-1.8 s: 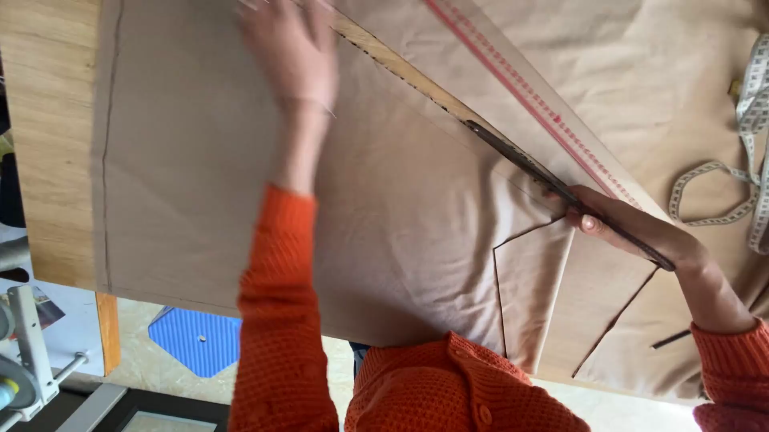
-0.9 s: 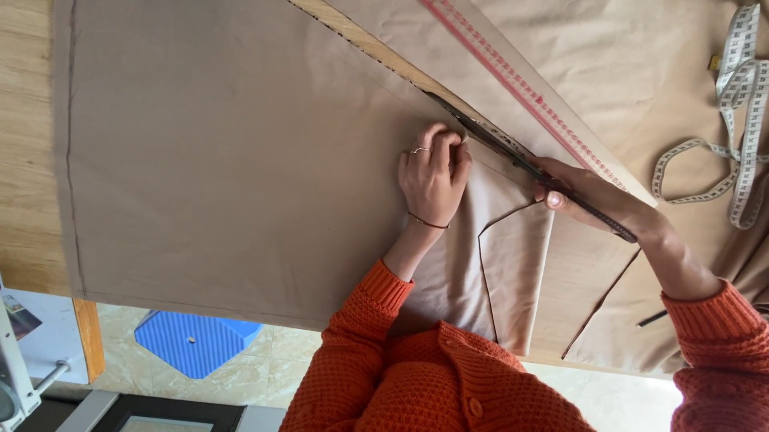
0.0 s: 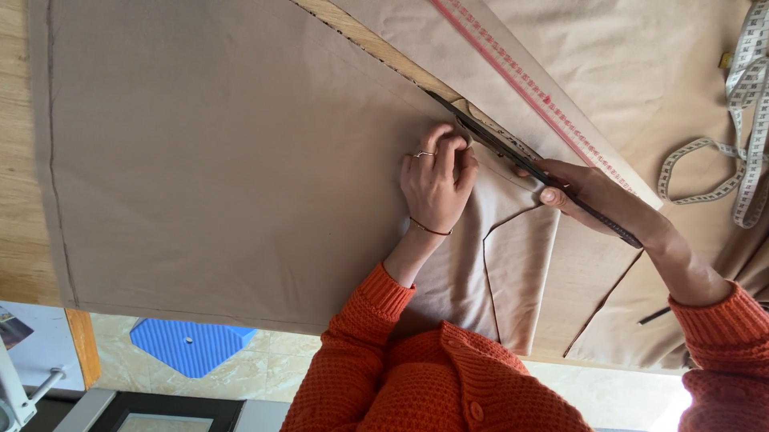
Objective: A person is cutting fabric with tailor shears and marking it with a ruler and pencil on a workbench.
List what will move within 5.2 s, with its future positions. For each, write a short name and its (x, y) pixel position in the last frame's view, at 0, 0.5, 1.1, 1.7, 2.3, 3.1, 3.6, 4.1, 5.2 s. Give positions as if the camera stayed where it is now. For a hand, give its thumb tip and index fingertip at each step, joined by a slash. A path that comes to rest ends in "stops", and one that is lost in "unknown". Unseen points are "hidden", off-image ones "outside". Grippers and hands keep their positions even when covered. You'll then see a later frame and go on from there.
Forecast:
large tailor shears: (526, 164) (509, 153) (511, 153) (492, 142) (473, 128) (468, 126) (464, 125) (470, 130) (458, 116)
marked beige fabric panel: (270, 180) (268, 178) (268, 175) (263, 169) (263, 166) (260, 166) (255, 168) (260, 169) (266, 168)
left hand: (460, 150)/(459, 151) (456, 161)/(452, 156) (453, 162)/(450, 157) (450, 169)/(449, 161) stops
right hand: (543, 196)/(515, 171) (526, 183)/(495, 158) (523, 179)/(498, 163) (501, 169)/(483, 146) (472, 151)/(461, 141) (465, 147)/(455, 143) (471, 147)/(464, 145) (472, 148)/(464, 143) (449, 131)/(450, 127)

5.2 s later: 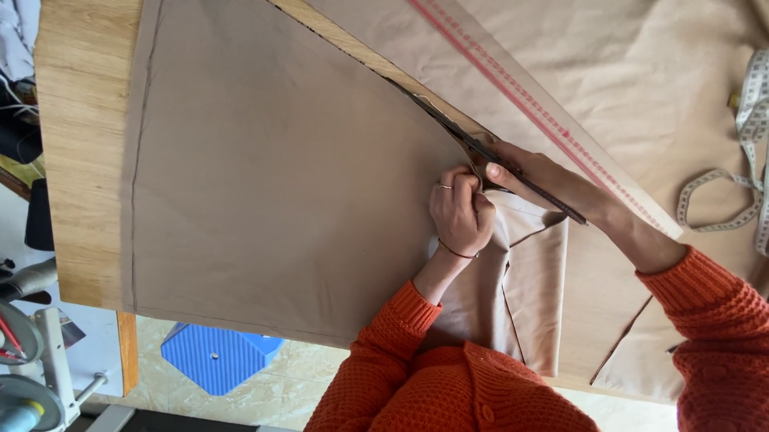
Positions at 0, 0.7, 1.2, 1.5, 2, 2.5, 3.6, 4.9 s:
large tailor shears: (483, 150) (497, 159) (497, 158) (489, 155) (490, 154) (478, 148) (497, 145) (449, 131)
marked beige fabric panel: (312, 192) (345, 199) (351, 205) (350, 204) (349, 203) (351, 209) (334, 198) (336, 201)
left hand: (480, 195)/(477, 194) (480, 195)/(477, 195) (479, 194)/(475, 195) (480, 193)/(477, 195) (479, 196)/(476, 197) (479, 198)/(475, 199) (385, 107)/(382, 104) (379, 104)/(377, 102)
right hand: (475, 163)/(475, 159) (488, 171)/(481, 159) (490, 172)/(482, 160) (487, 170)/(479, 157) (482, 168)/(475, 157) (474, 164)/(467, 151) (490, 155)/(491, 169) (438, 137)/(443, 145)

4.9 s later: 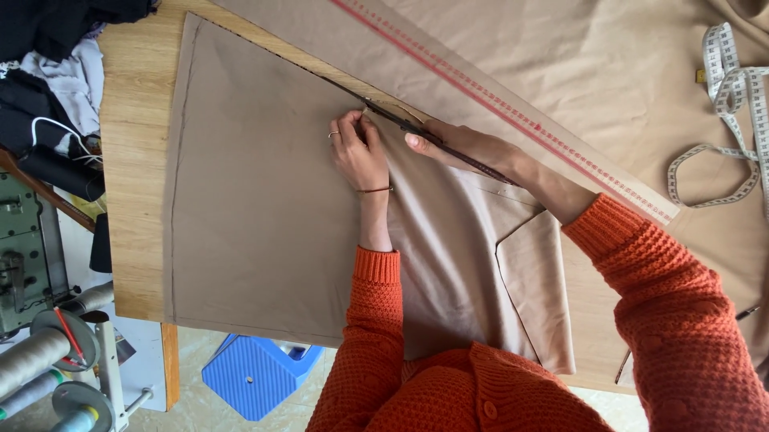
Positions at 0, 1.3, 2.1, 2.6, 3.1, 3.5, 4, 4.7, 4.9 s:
large tailor shears: (421, 132) (399, 119) (372, 107) (372, 105) (347, 94) (352, 97) (329, 84) (319, 77) (312, 76)
right hand: (407, 136)/(421, 147) (369, 117)/(387, 127) (357, 110)/(379, 124) (363, 108)/(384, 122) (333, 101)/(355, 119) (336, 100)/(358, 114) (311, 88)/(340, 111) (299, 80)/(329, 103) (292, 79)/(323, 99)

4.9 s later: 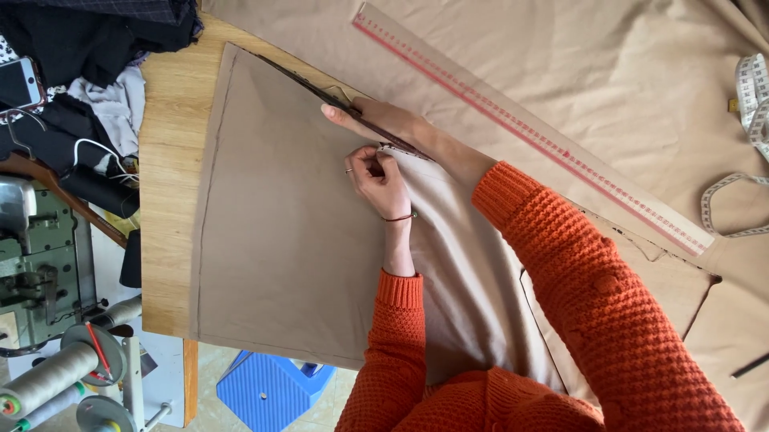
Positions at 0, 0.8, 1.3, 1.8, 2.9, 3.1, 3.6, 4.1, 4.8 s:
large tailor shears: (342, 107) (346, 109) (331, 105) (333, 105) (319, 98) (312, 96) (309, 93) (303, 89) (595, 251)
marked beige fabric panel: (357, 228) (355, 229) (354, 228) (355, 231) (354, 231) (354, 230) (355, 228) (353, 227) (365, 254)
left hand: (381, 154)/(376, 153) (379, 154)/(374, 153) (376, 155)/(372, 154) (374, 156)/(371, 156) (372, 161)/(368, 159) (372, 160)/(368, 159) (371, 160)/(367, 159) (370, 160)/(368, 160) (377, 143)/(360, 137)
right hand: (324, 112)/(350, 128) (328, 113)/(356, 133) (311, 108)/(340, 127) (309, 105)/(336, 124) (292, 101)/(326, 120) (286, 96)/(320, 116) (282, 94)/(316, 115) (278, 94)/(314, 111) (580, 295)/(586, 262)

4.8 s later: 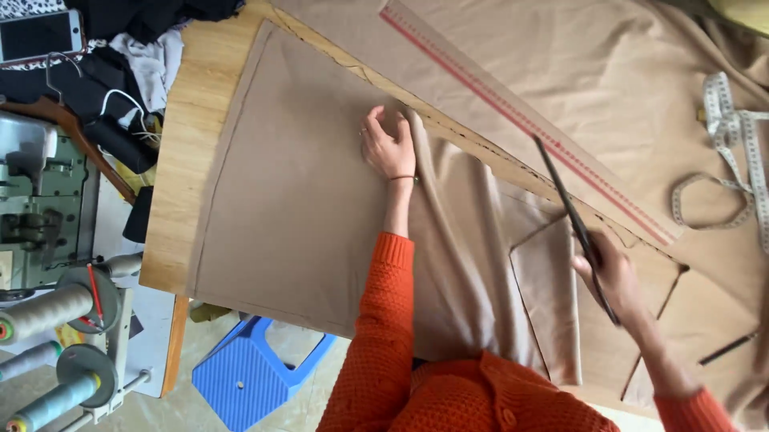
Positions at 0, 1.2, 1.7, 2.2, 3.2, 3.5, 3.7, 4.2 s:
large tailor shears: (580, 232) (705, 316) (690, 313) stops
marked beige fabric panel: (367, 216) (367, 216) (367, 216) (367, 216) (364, 220) (334, 215) (334, 209) (344, 223)
thin fabric offcut strip: (481, 144) (426, 273) (415, 201) (309, 292) hidden hidden hidden hidden
left hand: (394, 115)/(379, 108) (351, 302)/(352, 295) (402, 218)/(391, 213) (265, 330)/(268, 328) (198, 207)/(187, 208) (262, 206)/(227, 191) (400, 243)/(389, 211) (432, 248)/(430, 212)
right hand: (568, 256)/(573, 235) (686, 349)/(726, 336) (659, 343)/(707, 323) (500, 335)/(514, 309) (542, 284)/(550, 267) (458, 289)/(466, 265) (489, 271)/(496, 252) (552, 321)/(574, 312)

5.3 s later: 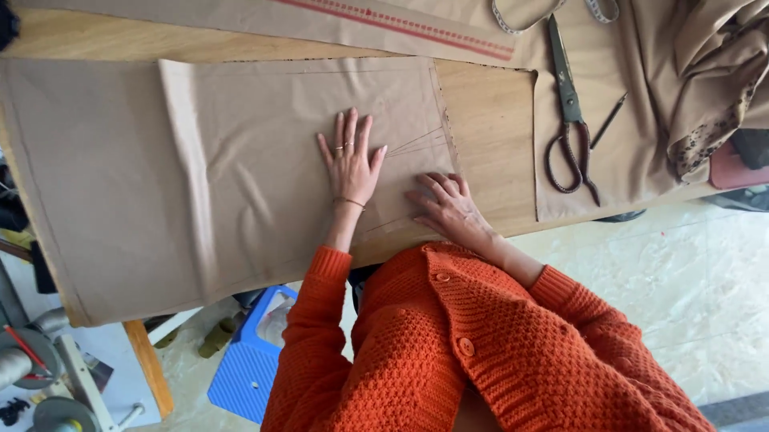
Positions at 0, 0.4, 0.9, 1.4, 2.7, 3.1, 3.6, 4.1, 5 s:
large tailor shears: (571, 113) (571, 113) (571, 113) (571, 113) (571, 113) (571, 113) (571, 113) (571, 113) (592, 106)
marked beige fabric panel: (234, 174) (229, 170) (238, 166) (257, 163) (280, 166) (275, 164) (268, 166) (246, 165) (297, 198)
left hand: (383, 148)/(368, 118) (413, 140)/(398, 115) (377, 158)/(354, 128) (464, 184)/(455, 147) (379, 240)/(378, 239) (388, 240)/(385, 237) (400, 169)/(382, 138) (386, 172)/(355, 136) (478, 185)/(470, 174)
right hand: (410, 222)/(409, 197) (426, 222)/(420, 200) (415, 220)/(410, 197) (472, 190)/(475, 168) (484, 194)/(493, 197) (483, 197)/(493, 198) (410, 202)/(406, 160) (447, 182)/(455, 139) (600, 150)/(612, 112)

